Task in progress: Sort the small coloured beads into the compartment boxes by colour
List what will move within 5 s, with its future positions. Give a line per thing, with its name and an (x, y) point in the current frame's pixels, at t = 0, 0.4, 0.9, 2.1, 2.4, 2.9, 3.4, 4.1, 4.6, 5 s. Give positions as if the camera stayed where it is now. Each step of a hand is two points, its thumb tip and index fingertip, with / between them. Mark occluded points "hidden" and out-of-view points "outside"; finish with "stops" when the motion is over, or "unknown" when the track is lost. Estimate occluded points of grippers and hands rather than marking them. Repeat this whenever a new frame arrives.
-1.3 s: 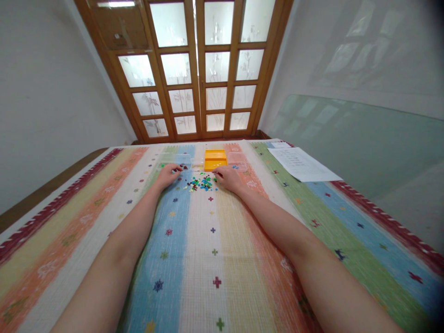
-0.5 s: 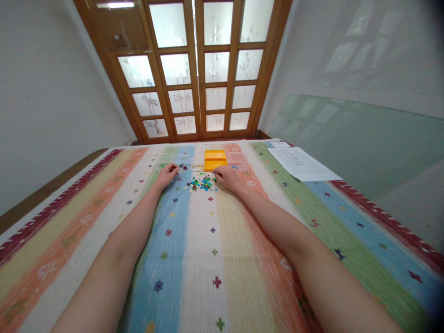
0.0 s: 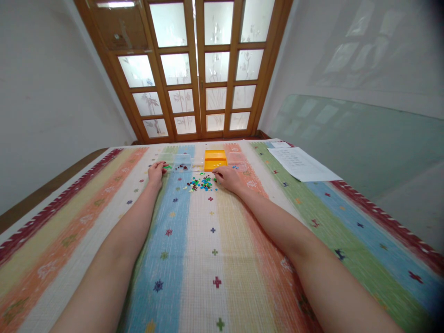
left hand: (165, 163)/(165, 163) (168, 165)/(169, 163) (188, 184)/(189, 182) (179, 168)/(179, 162) (180, 168)/(180, 164) (181, 170)/(184, 167) (181, 171)/(184, 168) (185, 174)/(188, 172) stops
right hand: (216, 174)/(212, 174) (216, 174)/(212, 175) (216, 174)/(212, 175) (206, 180)/(204, 180) (191, 200)/(184, 192) (190, 199)/(183, 192) (192, 196)/(185, 191) (207, 174)/(204, 171) (187, 196)/(181, 193) (200, 181)/(194, 175)

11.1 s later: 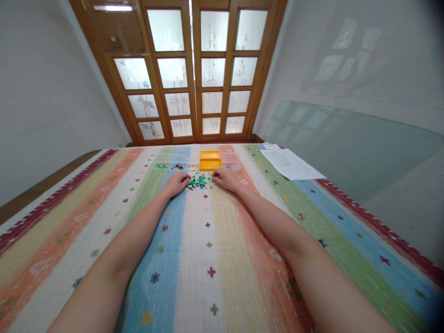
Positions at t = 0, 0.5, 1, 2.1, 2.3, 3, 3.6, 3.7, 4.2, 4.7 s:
left hand: (189, 180)/(191, 180) (188, 180)/(191, 180) (182, 170)/(186, 181) (183, 174)/(187, 183) (185, 177)/(191, 181) (192, 183)/(197, 182) (193, 183)/(193, 183) (193, 182)/(193, 183) (193, 180)/(193, 181) (194, 185)/(194, 184)
right hand: (215, 178)/(214, 179) (233, 163)/(230, 162) (223, 172)/(219, 173) (233, 165)/(230, 163) (234, 165)/(230, 161) (224, 170)/(220, 169) (217, 173)/(215, 175) (216, 174)/(214, 176) (206, 185)/(205, 186) (205, 188)/(203, 189)

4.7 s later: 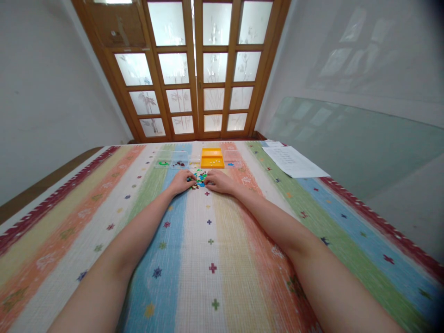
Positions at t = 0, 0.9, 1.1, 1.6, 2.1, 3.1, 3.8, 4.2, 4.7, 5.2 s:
left hand: (196, 182)/(196, 182) (187, 172)/(191, 172) (184, 170)/(187, 168) (167, 166)/(168, 162) (165, 165)/(164, 159) (176, 171)/(180, 165) (188, 179)/(191, 179) (189, 179)/(191, 179) (180, 171)/(181, 169) (166, 168)/(169, 164)
right hand: (207, 186)/(205, 186) (211, 180)/(208, 181) (211, 180)/(208, 181) (213, 182)/(214, 182) (215, 183)/(213, 184) (216, 174)/(215, 174) (236, 160)/(236, 160) (236, 160)/(234, 157) (229, 163)/(226, 161) (227, 166)/(223, 163)

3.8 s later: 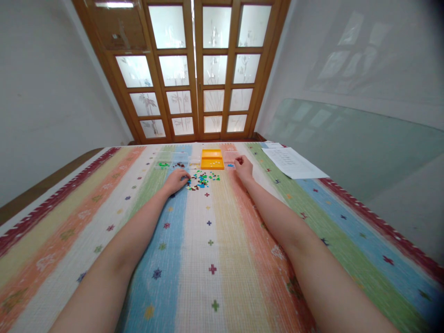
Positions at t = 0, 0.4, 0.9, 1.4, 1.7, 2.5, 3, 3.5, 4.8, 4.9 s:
left hand: (188, 180)/(191, 180) (189, 180)/(191, 180) (180, 172)/(181, 171) (166, 169)/(169, 165) (164, 169)/(167, 163) (168, 166)/(168, 167) (171, 164)/(168, 165) (172, 163)/(168, 165) (186, 178)/(190, 179) (186, 179)/(190, 180)
right hand: (236, 161)/(235, 161) (236, 161)/(234, 158) (229, 164)/(226, 162) (227, 167)/(223, 164) (225, 168)/(221, 167) (224, 169)/(219, 169) stops

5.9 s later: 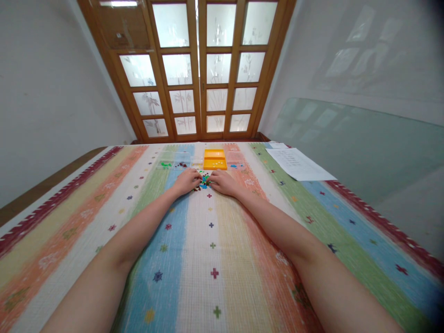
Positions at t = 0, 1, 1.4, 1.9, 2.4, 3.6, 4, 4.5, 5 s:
left hand: (200, 180)/(202, 182) (197, 179)/(198, 180) (196, 179)/(198, 180) (192, 176)/(194, 178) (191, 176)/(193, 178) (200, 180)/(204, 179) (198, 179)/(201, 180) (195, 178)/(195, 179) (193, 180)/(195, 180)
right hand: (210, 184)/(206, 184) (213, 184)/(209, 184) (215, 184)/(210, 184) (215, 182)/(212, 183) (213, 175)/(210, 175) (214, 173)/(211, 174) (212, 175)/(209, 176) stops

